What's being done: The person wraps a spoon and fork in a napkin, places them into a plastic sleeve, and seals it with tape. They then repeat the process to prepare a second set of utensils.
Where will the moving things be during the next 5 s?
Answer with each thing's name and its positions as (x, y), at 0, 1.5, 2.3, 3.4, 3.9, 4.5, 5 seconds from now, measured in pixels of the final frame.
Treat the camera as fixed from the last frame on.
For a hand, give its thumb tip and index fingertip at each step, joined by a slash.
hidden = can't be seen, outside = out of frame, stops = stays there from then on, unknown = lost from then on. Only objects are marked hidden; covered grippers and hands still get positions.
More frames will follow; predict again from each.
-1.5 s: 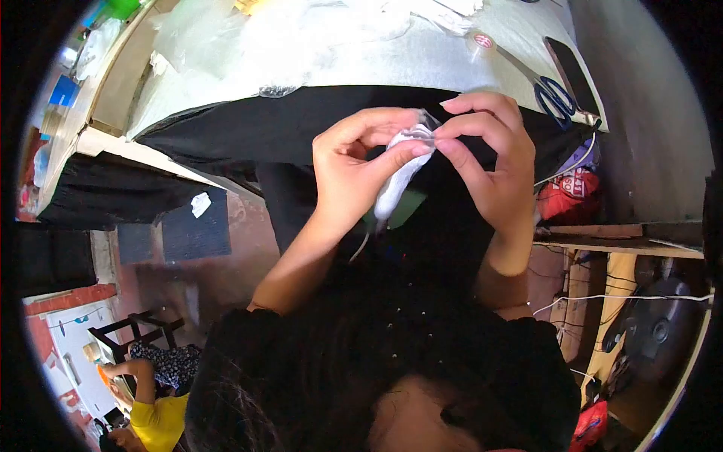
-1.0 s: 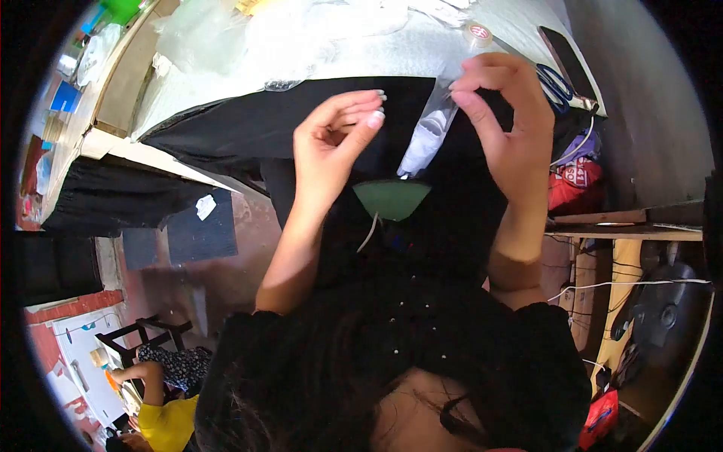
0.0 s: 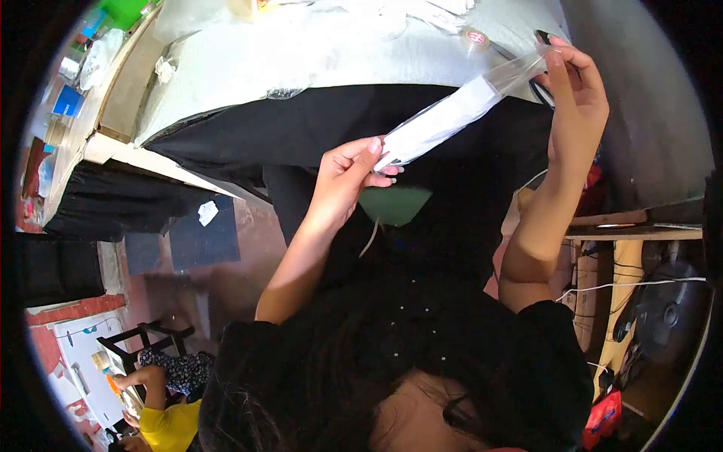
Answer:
clear plastic sleeve with napkin-wrapped utensils: (450, 116) (424, 108) (426, 117) (414, 121) (412, 122) (417, 137) (409, 141)
left hand: (374, 140)/(391, 139) (324, 143)/(323, 136) (327, 145)/(328, 138) (322, 145)/(322, 139) (315, 143)/(316, 136) (333, 145)/(337, 141) (324, 146)/(329, 147)
right hand: (552, 53)/(552, 49) (552, 106)/(533, 99) (524, 102)/(528, 102) (500, 118)/(507, 96) (500, 123)/(502, 110) (508, 119)/(513, 114) (505, 119)/(503, 117)

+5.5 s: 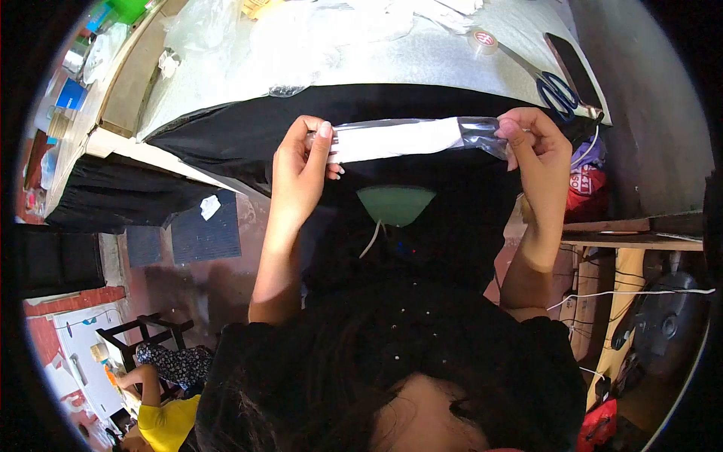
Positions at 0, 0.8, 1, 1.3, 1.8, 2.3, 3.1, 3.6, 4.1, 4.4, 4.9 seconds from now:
clear plastic sleeve with napkin-wrapped utensils: (409, 137) (408, 127) (408, 140) (394, 147) (406, 129) (420, 58) stops
roll of clear tape: (483, 42) (483, 42) (483, 42) (483, 42) (483, 42) (483, 42) (483, 42) (483, 42) (483, 42) (483, 42) (503, 16)
pile of clear plastic sleeves: (300, 49) (300, 49) (300, 49) (300, 49) (300, 49) (300, 49) (300, 49) (301, 37) (297, 30) stops
left hand: (328, 126)/(334, 137) (318, 115)/(326, 114) (327, 119)/(332, 119) (321, 135)/(325, 134) (366, 138)/(363, 126) (363, 57)/(370, 42) (328, 79)/(325, 59) (287, 47)/(294, 36) (285, 56)/(277, 30) (316, 61)/(311, 40) (432, 52)/(437, 26)
right hand: (505, 122)/(501, 120) (502, 125)/(500, 118) (484, 129)/(488, 103) (443, 158)/(439, 139) (475, 129)/(467, 103) (503, 70)/(488, 53) (455, 66)/(464, 32) (421, 60)/(409, 40) (456, 48)/(447, 23) (524, 56)/(511, 40) (521, 35)/(518, 26)

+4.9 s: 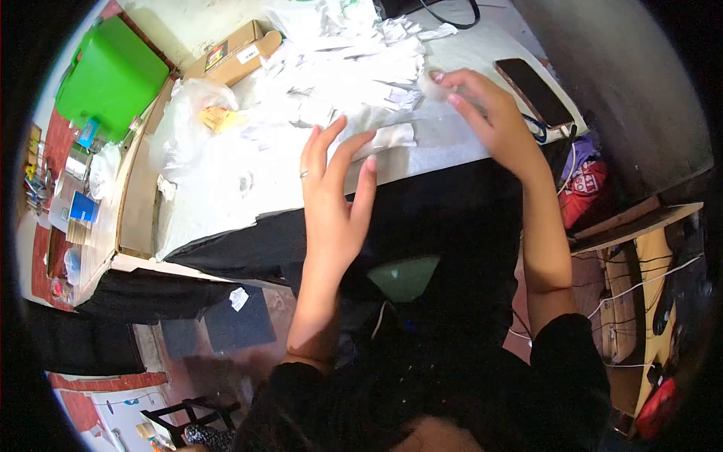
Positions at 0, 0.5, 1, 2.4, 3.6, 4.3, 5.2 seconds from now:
roll of clear tape: (433, 85) (385, 185) (382, 211) (392, 260) (430, 264) (445, 264) (415, 289)
left hand: (371, 165)/(367, 136) (386, 216)/(369, 182) (381, 242)/(375, 215) (413, 285)/(399, 267) (421, 300)/(438, 269) (444, 308)/(457, 268) (412, 311)/(409, 308)
right hand: (455, 100)/(451, 90) (413, 204)/(416, 161) (403, 254)/(395, 250) (407, 246)/(400, 251) (434, 258)/(452, 241) (454, 258)/(445, 245) (411, 283)/(420, 249)

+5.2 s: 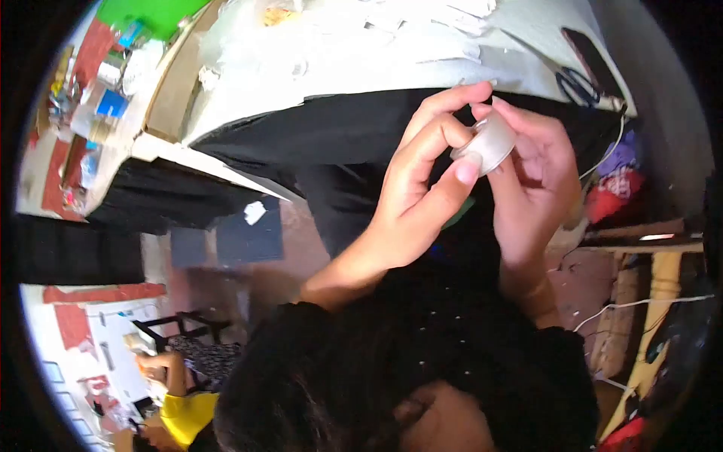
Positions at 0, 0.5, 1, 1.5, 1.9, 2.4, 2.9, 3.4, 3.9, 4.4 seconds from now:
roll of clear tape: (487, 144) (425, 132) (442, 126) (485, 123) (482, 144) (464, 134) (451, 136) (458, 144) (461, 146) (464, 138)
left hand: (479, 170)/(474, 169) (428, 149)/(428, 150) (429, 161)/(439, 142) (476, 137)/(483, 130) (477, 160)/(489, 140) (462, 156)/(467, 142) (449, 158)/(457, 138) (449, 178)/(462, 160) (448, 179)/(469, 146) (456, 174)/(475, 163)
right hand: (482, 141)/(497, 105) (443, 119)/(411, 96) (453, 120)/(451, 87) (494, 112)/(491, 91) (500, 124)/(491, 111) (469, 130)/(481, 100) (472, 125)/(463, 109) (485, 135)/(467, 127) (486, 136)/(469, 131) (475, 128)/(473, 114)

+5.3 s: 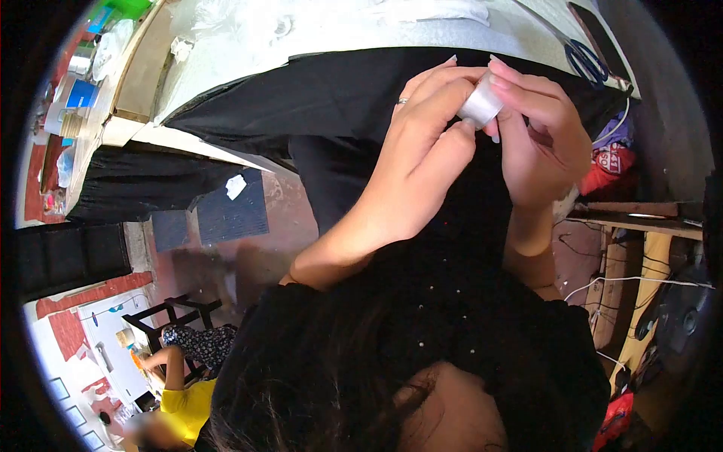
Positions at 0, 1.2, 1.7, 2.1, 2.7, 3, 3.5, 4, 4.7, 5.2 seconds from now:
clear plastic sleeve with napkin-wrapped utensils: (450, 10) (450, 10) (450, 10) (450, 10) (450, 10) (450, 10) (450, 10) (450, 10) (456, 11) (463, 37)
roll of clear tape: (482, 102) (464, 101) (485, 137) (476, 155) (429, 142) (431, 166) (450, 123) outside (528, 5) (528, 5)
blue-handled scissors: (571, 47) (571, 47) (571, 47) (567, 39) (600, 111) (537, 159) (574, 142) (581, 46) (567, 34) (567, 34)
small piece of clear tape: hidden hidden hidden hidden hidden hidden (518, 59) outside hidden (590, 51)
left hand: (468, 131)/(484, 126) (478, 121)/(468, 102) (507, 141)/(493, 88) (494, 155)/(489, 73) (449, 151)/(444, 48) (452, 176)/(475, 82) (469, 157)/(511, 60) (539, 8)/outside outside (471, 38)/(449, 21)
right hand: (501, 92)/(501, 81) (500, 85)/(494, 74) (537, 54)/(537, 51) (567, 43)/(577, 31) (595, 139)/(593, 110) (558, 208)/(544, 169) (588, 164)/(591, 150) (592, 53)/(601, 56) unknown

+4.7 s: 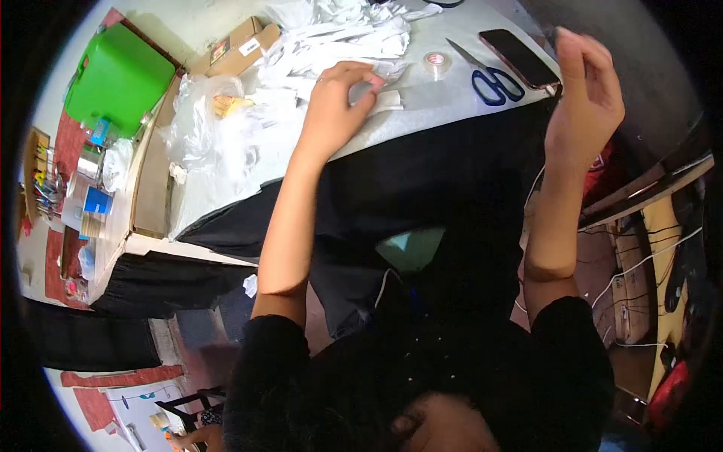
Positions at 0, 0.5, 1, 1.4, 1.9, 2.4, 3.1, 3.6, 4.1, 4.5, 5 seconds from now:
clear plastic sleeve with napkin-wrapped utensils: (378, 102) (392, 123) (420, 157) (411, 210) (405, 225) (403, 224) (405, 221) (395, 213) (388, 206) (392, 206) (395, 206)
small piece of clear tape: (554, 34) (488, 88) (500, 99) (455, 102) (438, 113) (449, 110) (460, 96) (416, 164) (382, 216) (382, 218) hidden
left hand: (377, 92)/(375, 85) (385, 131)/(363, 125) (412, 182)/(394, 180) (397, 212)/(385, 189) (371, 206)/(370, 200) (368, 215)/(371, 214) (390, 228)/(364, 196) (373, 211)/(343, 184) (367, 203)/(328, 184) (374, 207)/(335, 188) (373, 213)/(317, 183)
right hand: (557, 44)/(566, 28) (416, 123)/(484, 96) (417, 145)/(501, 109) (394, 183)/(458, 108) (391, 199)/(441, 119) (404, 201)/(455, 117) (410, 196)/(463, 109) (433, 196)/(438, 154) (389, 230)/(383, 211) (389, 222)/(399, 176) (383, 224)/(401, 177)

